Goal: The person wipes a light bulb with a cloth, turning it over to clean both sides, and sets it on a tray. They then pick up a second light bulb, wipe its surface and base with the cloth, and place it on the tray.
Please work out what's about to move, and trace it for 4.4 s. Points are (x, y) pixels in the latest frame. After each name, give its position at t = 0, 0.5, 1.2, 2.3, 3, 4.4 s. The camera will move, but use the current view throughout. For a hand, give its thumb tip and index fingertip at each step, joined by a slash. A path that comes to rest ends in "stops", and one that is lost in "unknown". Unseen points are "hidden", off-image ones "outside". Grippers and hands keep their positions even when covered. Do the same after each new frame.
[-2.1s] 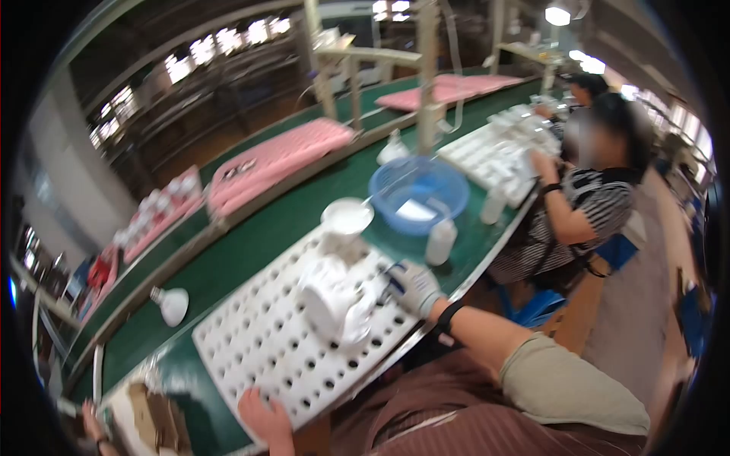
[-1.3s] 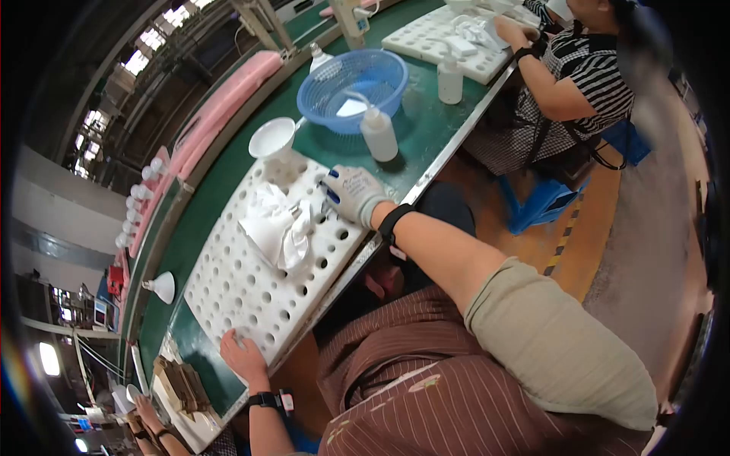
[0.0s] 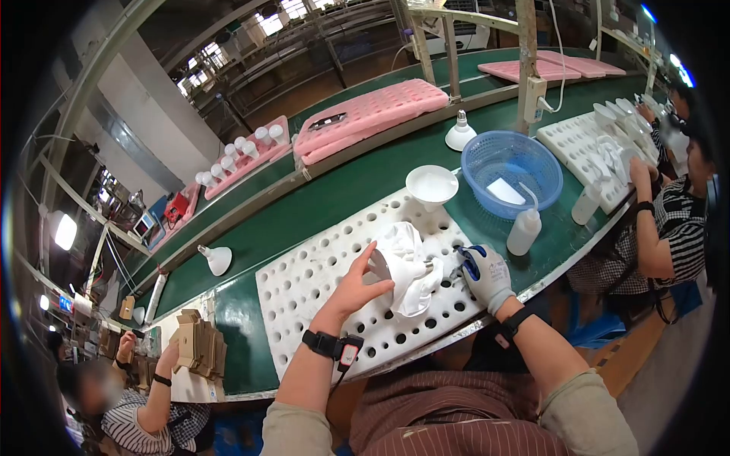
white cone-shaped light bulb: (394, 270) (399, 285) (410, 307) (417, 330) (405, 311) (401, 313)
left hand: (391, 286)/(374, 246) (401, 302)/(380, 259) (400, 317)/(391, 281) (398, 310)/(390, 288) (406, 322)/(378, 281) (405, 333)/(381, 272)
right hand: (465, 267)/(465, 254) (450, 273)/(445, 248) (435, 305)/(424, 286) (429, 327)/(423, 305) (424, 304)/(410, 276) (420, 310)/(403, 285)

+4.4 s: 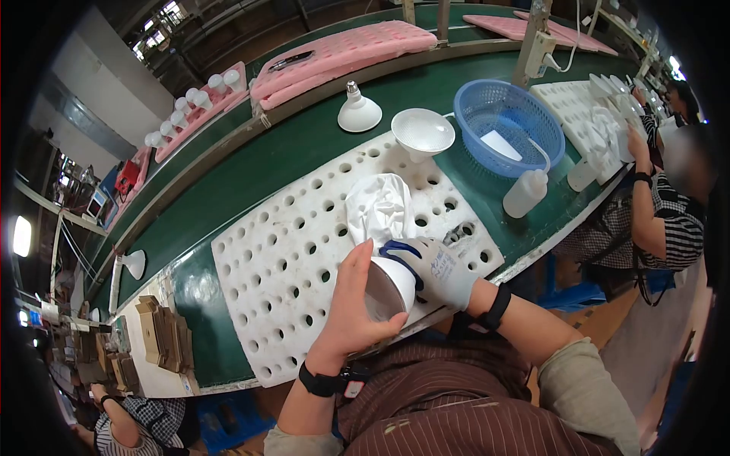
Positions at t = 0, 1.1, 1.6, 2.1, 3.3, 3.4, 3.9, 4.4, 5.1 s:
white cone-shaped light bulb: (390, 286) (395, 291) (395, 292) (392, 280) (386, 264) (387, 264) (387, 260) (387, 256) (385, 249)
left hand: (400, 316)/(366, 240) (404, 318)/(375, 250) (402, 318)/(370, 250) (396, 296)/(358, 242) (374, 293)/(355, 234) (374, 297)/(355, 234) (377, 280)/(356, 231) (373, 281)/(355, 231) (371, 284)/(356, 231)
right hand: (410, 281)/(390, 252) (413, 287)/(395, 257) (411, 284)/(396, 260) (408, 281)/(397, 257) (401, 273)/(395, 251) (401, 273)/(395, 252) (403, 272)/(395, 250) stops

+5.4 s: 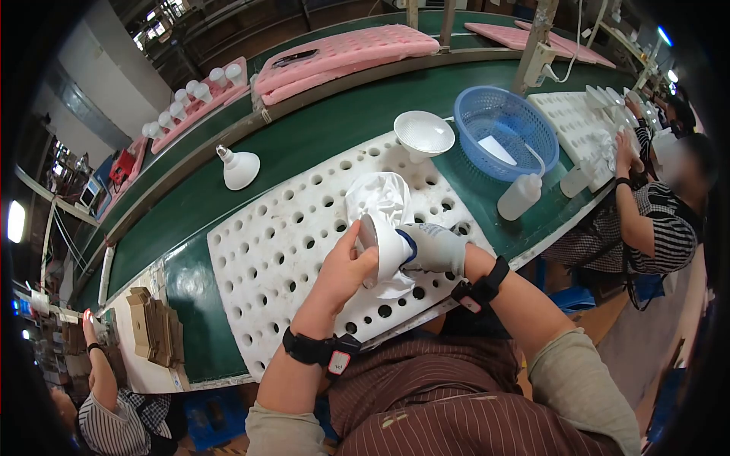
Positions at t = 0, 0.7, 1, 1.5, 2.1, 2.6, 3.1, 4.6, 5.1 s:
left hand: (374, 255)/(355, 227) (374, 253)/(357, 229) (376, 275)/(354, 226) (365, 274)/(357, 220) (379, 250)/(366, 228) (383, 266)/(360, 223) (386, 243)/(364, 218) (380, 275)/(357, 223) (370, 277)/(362, 219)

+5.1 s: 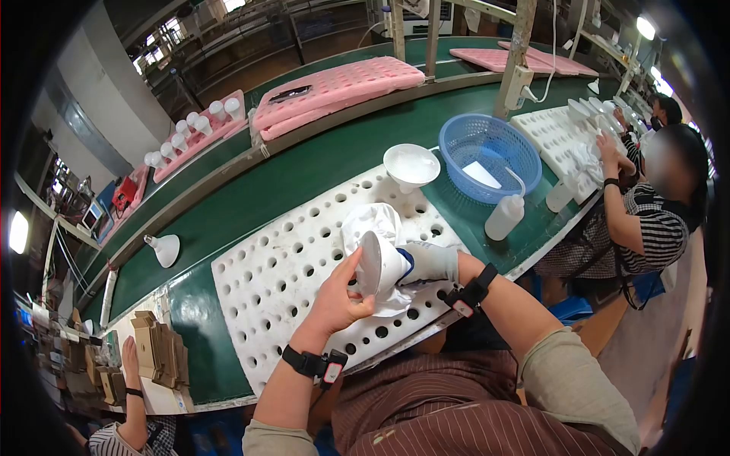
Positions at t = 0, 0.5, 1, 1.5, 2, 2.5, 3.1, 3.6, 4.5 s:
white cone-shaped light bulb: (382, 266) (374, 258) (376, 263) (378, 259) (380, 256) (384, 270) (311, 288) (307, 302) (313, 302)
white cloth: (374, 228) (374, 228) (374, 228) (374, 228) (374, 228) (374, 228) (374, 228) (368, 276) (303, 280)
left hand: (367, 299)/(358, 246) (362, 287)/(355, 252) (366, 288)/(359, 245) (460, 256)/(458, 229) (395, 251)/(405, 225) (381, 269)/(362, 235) (348, 297)/(344, 287) (321, 325)/(311, 318) (359, 333)/(356, 322)
right hand: (399, 285)/(389, 271) (392, 281)/(381, 265) (396, 286)/(386, 270) (404, 278)/(400, 249) (430, 287)/(426, 259) (398, 289)/(390, 273) (352, 334)/(344, 307) (371, 256)/(366, 242) (338, 334)/(310, 324)

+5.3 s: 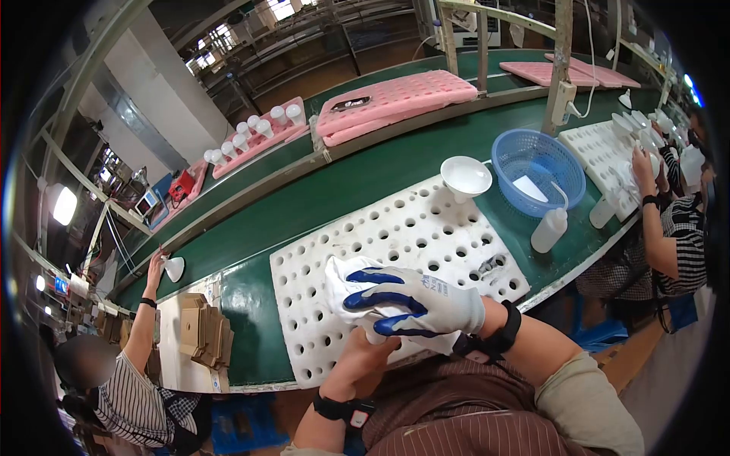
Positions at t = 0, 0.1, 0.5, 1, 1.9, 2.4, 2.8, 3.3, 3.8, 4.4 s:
white cone-shaped light bulb: (376, 310) (390, 322) (385, 319) (379, 298) (406, 302) (405, 318) (400, 315) (401, 317) (402, 323) (394, 304)
white cloth: (354, 285) (426, 324) (358, 306) (437, 277) (445, 328) (416, 294) (412, 293) (418, 308) (413, 303) (420, 324)
left hand: (402, 338)/(400, 323) (404, 339)/(403, 322) (394, 339)/(399, 320) (374, 318)/(374, 308) (393, 306)/(377, 275) (376, 301)/(380, 289) (403, 329)/(377, 285) (401, 323)/(388, 286) (379, 297)/(376, 281) (400, 317)/(376, 279)
right hand: (382, 324)/(355, 304) (388, 298)/(364, 281) (397, 333)/(365, 311) (439, 229)/(423, 223) (425, 314)/(423, 281) (417, 320)/(409, 288) (419, 311)/(409, 275) (420, 315)/(407, 283) (421, 315)/(406, 287) (419, 313)/(410, 275)

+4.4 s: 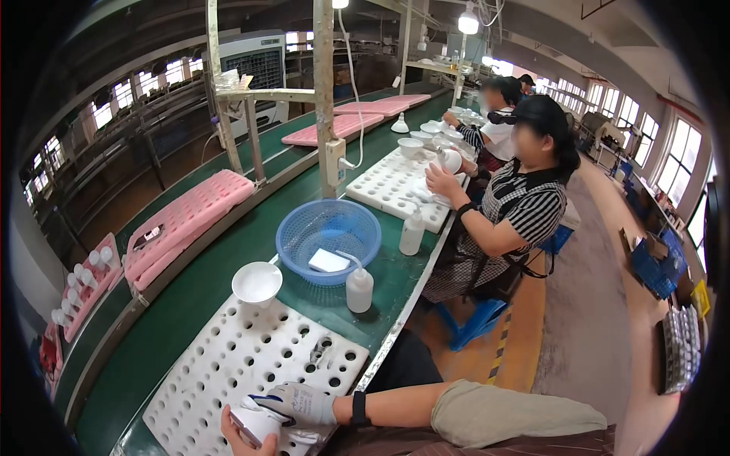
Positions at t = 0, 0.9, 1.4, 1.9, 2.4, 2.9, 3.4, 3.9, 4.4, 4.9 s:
white cone-shaped light bulb: (255, 425) (277, 432) (282, 436) (279, 436) (269, 424) (270, 427) (267, 422) stops
white cloth: (290, 431) (269, 408) (270, 411) (271, 412) (286, 414) (284, 413) (289, 413) (287, 411) (289, 405) (283, 381)
left hand: (268, 434)/(229, 410) (268, 431)/(241, 414) (280, 439)/(254, 423) (275, 442)/(243, 416) (269, 433)/(234, 398) (260, 433)/(238, 400) (263, 431)/(232, 401) (271, 435)/(233, 406) (252, 424)/(240, 403) (262, 443)/(233, 416)
right hand: (282, 422)/(251, 397) (282, 415)/(260, 398) (284, 419)/(256, 401) (287, 420)/(255, 401) (287, 415)/(259, 396) (288, 417)/(260, 396) (286, 414)/(261, 395) (286, 415)/(262, 396) (282, 413)/(262, 393) (277, 384)/(266, 356)

